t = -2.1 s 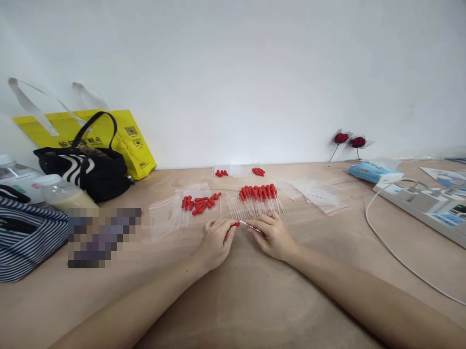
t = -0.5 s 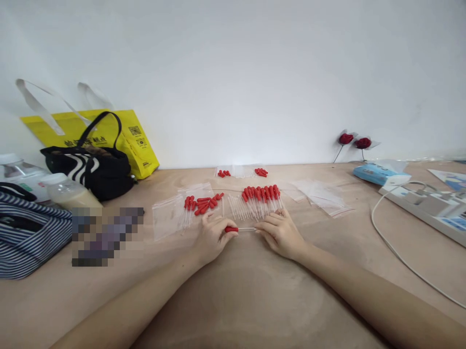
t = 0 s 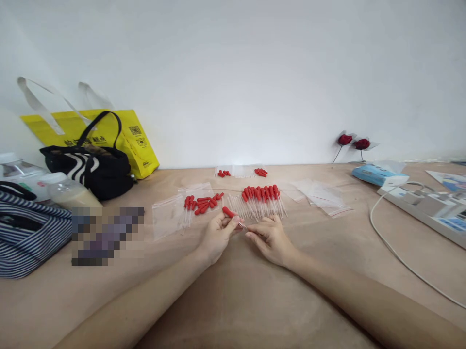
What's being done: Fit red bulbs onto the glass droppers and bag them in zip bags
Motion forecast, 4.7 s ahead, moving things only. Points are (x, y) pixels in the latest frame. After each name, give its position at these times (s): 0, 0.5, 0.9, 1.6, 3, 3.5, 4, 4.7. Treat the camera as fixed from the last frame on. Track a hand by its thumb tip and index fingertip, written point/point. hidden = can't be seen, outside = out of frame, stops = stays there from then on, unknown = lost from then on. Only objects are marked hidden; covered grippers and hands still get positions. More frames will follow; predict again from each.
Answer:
red rubber bulb: hidden hidden (196, 201) (252, 225) (257, 219) (257, 218) (253, 228) (253, 235)
clear glass dropper tube: hidden hidden hidden hidden (236, 206) (236, 200) (238, 230) (242, 235)
left hand: (242, 218)/(237, 220) (198, 203)/(193, 201) (203, 206)/(197, 208) (249, 219)/(248, 227) (240, 206)/(234, 208) (239, 201)/(232, 205) (232, 232)/(234, 234) (238, 235)/(242, 236)
right hand: (249, 232)/(245, 233) (254, 231)/(251, 233) (254, 233)/(251, 234) (253, 226)/(248, 225) (257, 221)/(257, 223) (258, 221)/(258, 223) (251, 232)/(246, 228) (250, 239)/(247, 239)

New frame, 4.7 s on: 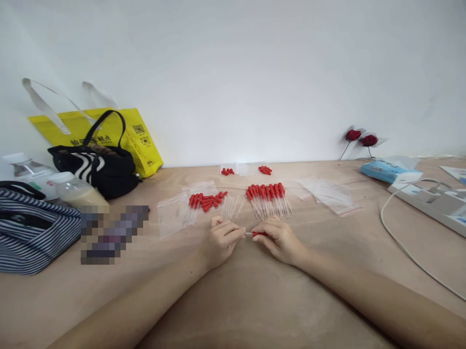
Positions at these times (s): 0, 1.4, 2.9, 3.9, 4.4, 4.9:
red rubber bulb: (258, 234) (260, 232) (248, 199) (242, 196) stops
clear glass dropper tube: (247, 234) (247, 232) (247, 210) stops
clear glass dropper tube: hidden hidden hidden hidden (258, 214) (272, 215)
left hand: (243, 233)/(246, 235) (242, 231)/(243, 235) (246, 209)/(244, 214) (240, 203)/(237, 201) (247, 217)/(246, 222) (214, 204)/(209, 208)
right hand: (255, 237)/(252, 237) (258, 235)/(252, 233) (268, 217)/(267, 203) (267, 219)/(264, 210) (264, 214)/(259, 210) (274, 205)/(271, 211)

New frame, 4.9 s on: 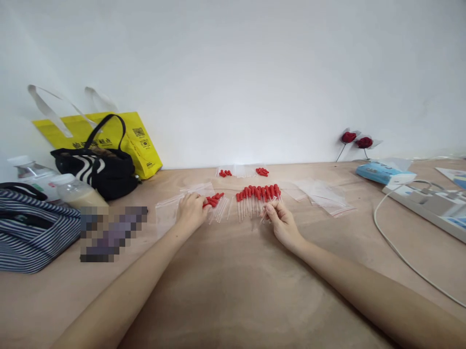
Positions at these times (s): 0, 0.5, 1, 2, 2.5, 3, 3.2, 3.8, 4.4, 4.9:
clear glass dropper tube: (264, 215) (254, 216) (246, 223) (247, 236) (247, 237) (237, 216) (226, 206) (235, 208) stops
red rubber bulb: (205, 204) (229, 220) (233, 224) (236, 238) (236, 237) (219, 202) (223, 191) (233, 195) stops
red rubber bulb: hidden hidden hidden hidden hidden hidden hidden hidden (209, 200) (231, 215)
left hand: (211, 205)/(206, 209) (228, 222)/(232, 218) (236, 228)/(240, 225) (240, 239)/(243, 241) (243, 239)/(243, 242) (230, 202)/(229, 197) (233, 195)/(228, 184) (232, 192)/(228, 188) (209, 202)/(214, 203) (232, 217)/(231, 214)
right hand: (268, 206)/(265, 212) (260, 220)/(252, 215) (255, 230)/(246, 224) (257, 236)/(250, 238) (251, 238)/(246, 240) (249, 235)/(244, 220) (254, 230)/(249, 221) (256, 231)/(249, 222) (254, 231)/(248, 227) (252, 230)/(247, 217)

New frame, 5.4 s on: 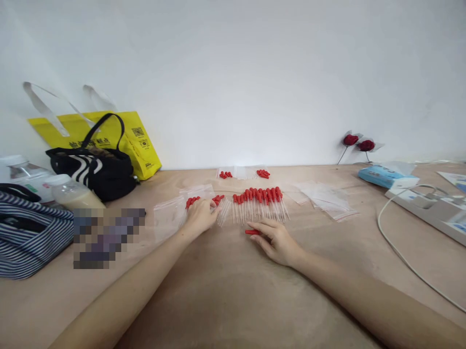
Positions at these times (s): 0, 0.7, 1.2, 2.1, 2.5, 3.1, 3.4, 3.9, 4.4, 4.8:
red rubber bulb: (252, 232) (259, 228) (256, 233) (252, 240) (255, 234) (252, 236) (251, 238) (255, 232) (248, 215) (237, 197)
clear glass dropper tube: (218, 211) (235, 224) (242, 233) (244, 239) (247, 234) (244, 235) (245, 237) (243, 234) (235, 216) (235, 210)
left hand: (220, 209)/(217, 209) (229, 225)/(231, 227) (236, 233)/(239, 236) (242, 238)/(246, 241) (243, 235)/(249, 233) (244, 234)/(245, 240) (246, 235)/(246, 240) (243, 232)/(242, 237) (234, 218)/(234, 223) (241, 204)/(240, 208)
right hand: (254, 237)/(246, 226) (256, 230)/(251, 228) (256, 235)/(248, 232) (254, 240)/(248, 241) (256, 235)/(252, 232) (254, 238)/(250, 236) (254, 239)/(249, 237) (254, 238)/(252, 229) (256, 232)/(255, 216) (263, 226)/(258, 224)

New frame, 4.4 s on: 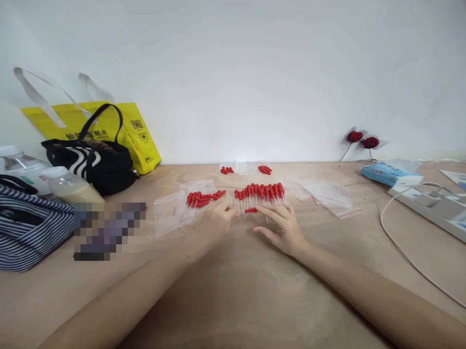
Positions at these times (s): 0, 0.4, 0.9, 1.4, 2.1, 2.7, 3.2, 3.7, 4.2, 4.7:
red rubber bulb: (250, 210) (238, 192) stops
clear glass dropper tube: hidden hidden hidden (222, 209) (257, 224) (268, 214) (255, 217) (253, 225) (250, 229) (250, 233)
red rubber bulb: hidden hidden hidden hidden hidden hidden (236, 222) (239, 224) (240, 229) (243, 233)
left hand: (236, 214)/(236, 218) (242, 199)/(241, 204) (215, 205)/(214, 208) (224, 210)/(218, 218) (260, 226)/(256, 228) (206, 203)/(203, 204) (237, 225)/(239, 224) (240, 225)/(243, 224) (241, 229)/(243, 232) (244, 234)/(246, 237)
right hand: (257, 227)/(256, 211) (264, 222)/(260, 219) (263, 224)/(260, 226) (262, 225)/(258, 227) (264, 216)/(263, 225) (268, 211)/(269, 220) (263, 220)/(258, 219) (258, 227)/(253, 226) (261, 231)/(252, 232) (258, 233)/(253, 234)

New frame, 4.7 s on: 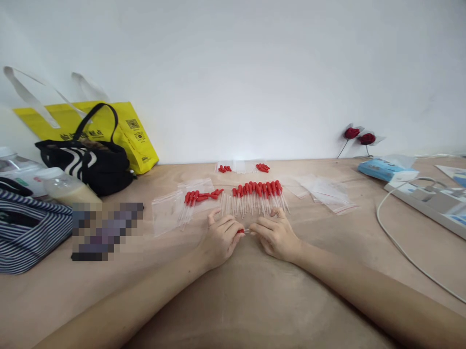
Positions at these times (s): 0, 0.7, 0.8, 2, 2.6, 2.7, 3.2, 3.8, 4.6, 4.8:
clear glass dropper tube: (248, 231) (249, 232) (249, 229) (219, 206) (219, 206) (219, 206) (219, 206) hidden hidden hidden
red rubber bulb: (240, 231) (237, 234) (233, 229) (220, 192) stops
red rubber bulb: hidden hidden hidden hidden (201, 195) (203, 196) (205, 193) (239, 217) (259, 224) (256, 223)
left hand: (241, 231)/(243, 234) (239, 234)/(239, 238) (239, 234)/(241, 230) (228, 198)/(222, 194) (203, 198)/(202, 197) (207, 199)/(205, 198) (210, 199)/(211, 197) (238, 223)/(238, 212) (230, 202)/(228, 201) (231, 200)/(226, 200)
right hand: (256, 231)/(250, 232) (253, 233)/(251, 230) (253, 232)/(252, 230) (252, 228)/(250, 231) (252, 228)/(250, 232) (252, 228)/(250, 232) (252, 229)/(250, 233) (251, 226)/(247, 217) (254, 223)/(260, 229) (250, 229)/(255, 229)

